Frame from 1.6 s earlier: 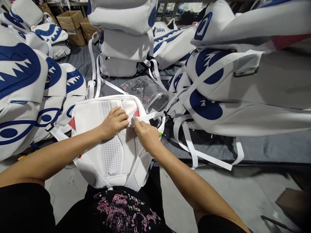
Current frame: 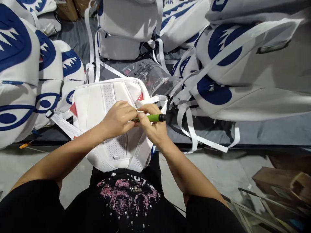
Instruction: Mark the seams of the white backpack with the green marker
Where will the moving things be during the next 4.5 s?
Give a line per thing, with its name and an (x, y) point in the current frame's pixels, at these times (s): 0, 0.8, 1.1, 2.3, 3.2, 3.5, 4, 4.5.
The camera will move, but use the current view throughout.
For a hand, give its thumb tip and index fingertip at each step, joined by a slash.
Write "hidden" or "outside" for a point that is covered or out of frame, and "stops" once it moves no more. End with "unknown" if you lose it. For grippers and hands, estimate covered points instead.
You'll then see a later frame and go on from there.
white shark-print backpack: (114, 123) (112, 123) (112, 123) (112, 121) (111, 119) (112, 120) (112, 122) (114, 132)
green marker: (152, 118) (159, 124) (154, 125) (154, 122) (157, 124) (155, 124) (154, 126) (155, 122)
right hand: (142, 113)/(140, 113) (150, 118)/(149, 124) (146, 119)/(145, 124) (143, 117)/(145, 123) (147, 118)/(148, 123) (143, 120)/(144, 124) (143, 121)/(144, 124) (142, 118)/(144, 123)

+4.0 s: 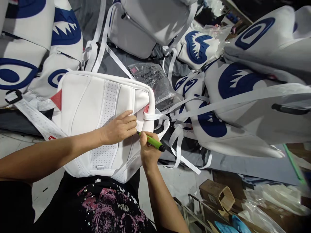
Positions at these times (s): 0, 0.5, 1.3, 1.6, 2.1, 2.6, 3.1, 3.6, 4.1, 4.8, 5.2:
white shark-print backpack: (106, 124) (105, 137) (109, 130) (97, 186) (119, 205) (118, 174) (119, 155) (121, 150) (117, 144) stops
green marker: (152, 141) (154, 137) (152, 144) (182, 217) (145, 200) (132, 169) (138, 164) (138, 146) (139, 140) (137, 139) (134, 138)
left hand: (135, 129)/(131, 131) (135, 128)/(132, 131) (130, 132)/(132, 121) (129, 157)/(129, 154) (111, 166)/(117, 167) (117, 116)/(138, 94) (124, 124)/(145, 102) (126, 120)/(143, 102) (124, 118)/(140, 100) (126, 116)/(141, 100) (127, 115)/(140, 100)
right hand: (142, 132)/(141, 134) (143, 130)/(141, 134) (145, 138)/(144, 133) (163, 181)/(186, 196) (133, 182)/(130, 184) (122, 159)/(119, 154) (128, 160)/(127, 148) (129, 146)/(127, 138) (133, 141)/(130, 134) (131, 139)/(125, 135) (131, 138)/(126, 137)

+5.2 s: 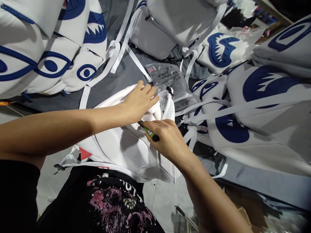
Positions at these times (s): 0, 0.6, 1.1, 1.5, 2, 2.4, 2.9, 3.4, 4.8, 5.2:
white shark-print backpack: (129, 135) (129, 135) (130, 136) (130, 138) (139, 142) (143, 144) (145, 145) (143, 143) (140, 141) (139, 140)
green marker: (149, 131) (148, 131) (150, 131) (149, 131) (142, 129) (141, 128) (144, 129) (141, 125) (145, 125) (140, 121)
left hand: (143, 110)/(158, 97) (143, 109)/(157, 96) (144, 109)/(157, 96) (143, 109)/(156, 96) (126, 116)/(158, 89) (126, 112)/(157, 88) (126, 107)/(156, 89) (125, 106)/(151, 84) (125, 104)/(149, 85) (127, 106)/(149, 85)
right hand: (146, 131)/(141, 129) (146, 131)/(141, 128) (146, 132)/(141, 126) (144, 130)/(141, 125) (140, 130)/(137, 121) (137, 127)/(134, 119) (139, 129)/(135, 119) (139, 125)/(133, 116) (141, 126)/(137, 117) (140, 126)/(133, 118)

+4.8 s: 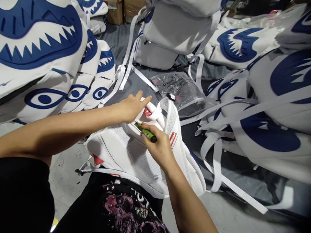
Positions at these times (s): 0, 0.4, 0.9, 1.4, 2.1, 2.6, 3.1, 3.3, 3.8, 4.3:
white shark-print backpack: (145, 149) (144, 148) (143, 148) (142, 148) (139, 147) (144, 138) (143, 146) (140, 150) (140, 170) (134, 155)
green marker: (147, 133) (142, 130) (142, 130) (142, 129) (209, 126) (202, 125) (198, 124) (197, 124) (196, 151) (165, 130)
black and pink card: hidden hidden hidden hidden hidden hidden hidden (190, 118) (161, 145) (144, 122)
left hand: (129, 116)/(149, 96) (131, 117)/(149, 96) (131, 117)/(150, 96) (131, 116)/(149, 97) (130, 113)/(147, 97) (129, 116)/(149, 97) (129, 113)/(148, 97) (130, 113)/(148, 97) (150, 134)/(153, 136) (122, 126)/(117, 100)
right hand: (143, 134)/(138, 126) (142, 134)/(134, 127) (142, 134)/(134, 126) (142, 132)/(134, 124) (200, 117)/(194, 117) (178, 99)/(181, 96) (178, 108)/(181, 107) (200, 123)/(194, 122) (178, 140)/(172, 130) (157, 127)/(152, 124)

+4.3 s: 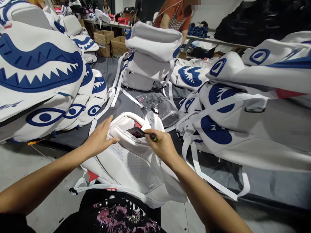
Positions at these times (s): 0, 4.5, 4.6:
white shark-print backpack: (131, 162) outside outside
green marker: (153, 137) (149, 157) (158, 152)
white shark-print backpack: (39, 79) hidden (113, 149)
right hand: (147, 136)/(143, 134) (138, 156)/(135, 146) (147, 152)/(145, 143)

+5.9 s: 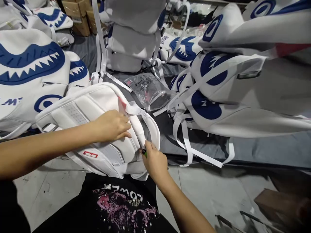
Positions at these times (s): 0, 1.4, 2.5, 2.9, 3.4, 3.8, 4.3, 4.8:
green marker: (145, 153) (144, 127) (141, 126) (139, 127) (140, 125) (140, 125) (140, 125) (147, 146)
white shark-print backpack: (100, 129) (97, 128) (93, 125) (93, 123) (92, 123) (94, 123) (95, 125) (94, 138)
left hand: (129, 131)/(120, 126) (117, 122)/(119, 125) (118, 125)/(120, 128) (116, 125)/(121, 128) (116, 125)/(121, 129) (117, 124)/(121, 128) (116, 123)/(119, 126) (115, 130)/(110, 126)
right hand: (143, 149)/(144, 146) (133, 124)/(136, 125) (128, 124)/(131, 123) (129, 124)/(131, 124) (128, 122)/(131, 123) (128, 122)/(131, 123) (129, 123)/(131, 124) (136, 141)/(139, 128)

